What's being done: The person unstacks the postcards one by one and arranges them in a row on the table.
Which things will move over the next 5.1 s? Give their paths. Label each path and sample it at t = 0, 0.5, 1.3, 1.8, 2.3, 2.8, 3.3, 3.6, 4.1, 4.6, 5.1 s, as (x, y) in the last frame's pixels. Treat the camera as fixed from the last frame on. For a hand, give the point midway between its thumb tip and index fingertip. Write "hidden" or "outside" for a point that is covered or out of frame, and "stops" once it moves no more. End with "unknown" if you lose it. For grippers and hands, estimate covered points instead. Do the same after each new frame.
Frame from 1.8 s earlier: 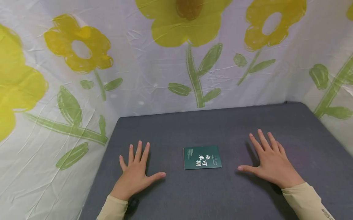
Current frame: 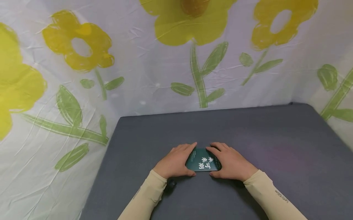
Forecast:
green postcard with four large white characters: (203, 159) (203, 163) (202, 165) (184, 156) (150, 147) (141, 145) (140, 145) (139, 146) (138, 149) stops
red postcard with white text: hidden hidden hidden (195, 170) (195, 170) (195, 170) (195, 170) (195, 170) (195, 170) (201, 166) (201, 168)
left hand: (193, 157) (194, 160) (193, 162) (178, 153) (148, 144) (139, 143) (139, 144) (138, 143) (184, 156) (192, 162) (192, 165)
right hand: (204, 160) (206, 163) (206, 165) (191, 156) (160, 146) (151, 145) (150, 145) (156, 139) (194, 156) (203, 163) (204, 166)

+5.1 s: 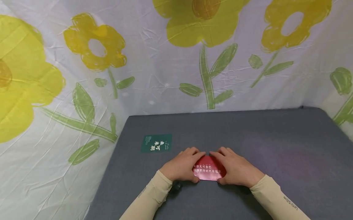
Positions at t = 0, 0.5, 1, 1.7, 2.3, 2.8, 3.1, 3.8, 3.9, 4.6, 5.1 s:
red postcard with white text: (208, 168) (209, 169) (210, 168) (199, 156) (183, 144) (183, 142) (183, 142) (187, 141) stops
left hand: (198, 166) (199, 167) (198, 166) (190, 154) (178, 142) (177, 141) (177, 141) (178, 141) (183, 144) (197, 167) (197, 168)
right hand: (211, 167) (211, 168) (212, 168) (203, 155) (190, 143) (189, 142) (189, 143) (195, 145) (198, 148) (208, 168) (210, 168)

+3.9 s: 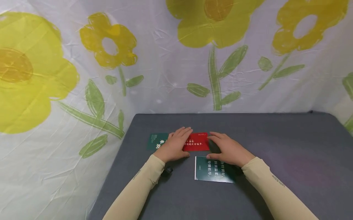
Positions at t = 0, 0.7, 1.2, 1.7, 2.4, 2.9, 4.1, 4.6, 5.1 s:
green postcard with three columns of white text: (214, 170) (213, 169) (213, 169) (213, 170) (212, 170) (215, 168) (225, 142) stops
left hand: (189, 143) (202, 167) (202, 167) (201, 168) (201, 168) (204, 165) (215, 140) stops
right hand: (204, 148) (213, 169) (215, 169) (215, 169) (215, 170) (218, 167) (229, 142) stops

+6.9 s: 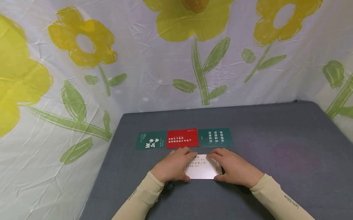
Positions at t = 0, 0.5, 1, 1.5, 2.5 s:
pale pink postcard with dark text: (203, 167) (203, 167) (202, 166) (203, 165) (221, 151)
left hand: (191, 167) (191, 167) (190, 166) (191, 165) (208, 150)
right hand: (208, 167) (208, 167) (208, 168) (208, 165) (225, 152)

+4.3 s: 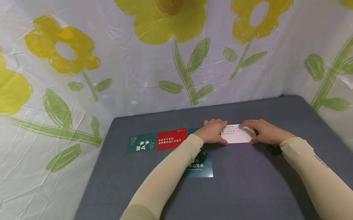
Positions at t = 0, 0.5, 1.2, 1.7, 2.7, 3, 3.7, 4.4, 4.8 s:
teal postcard with two lines of white text: (199, 167) (199, 167) (193, 165) (193, 166) (192, 166) (193, 166) (194, 165) (230, 145) (254, 133)
left hand: (225, 132) (205, 141) (181, 163) (181, 165) (182, 166) (182, 165) (184, 164) (219, 145) (243, 131)
right hand: (240, 135) (225, 137) (197, 167) (197, 166) (197, 166) (196, 167) (199, 165) (233, 147) (256, 134)

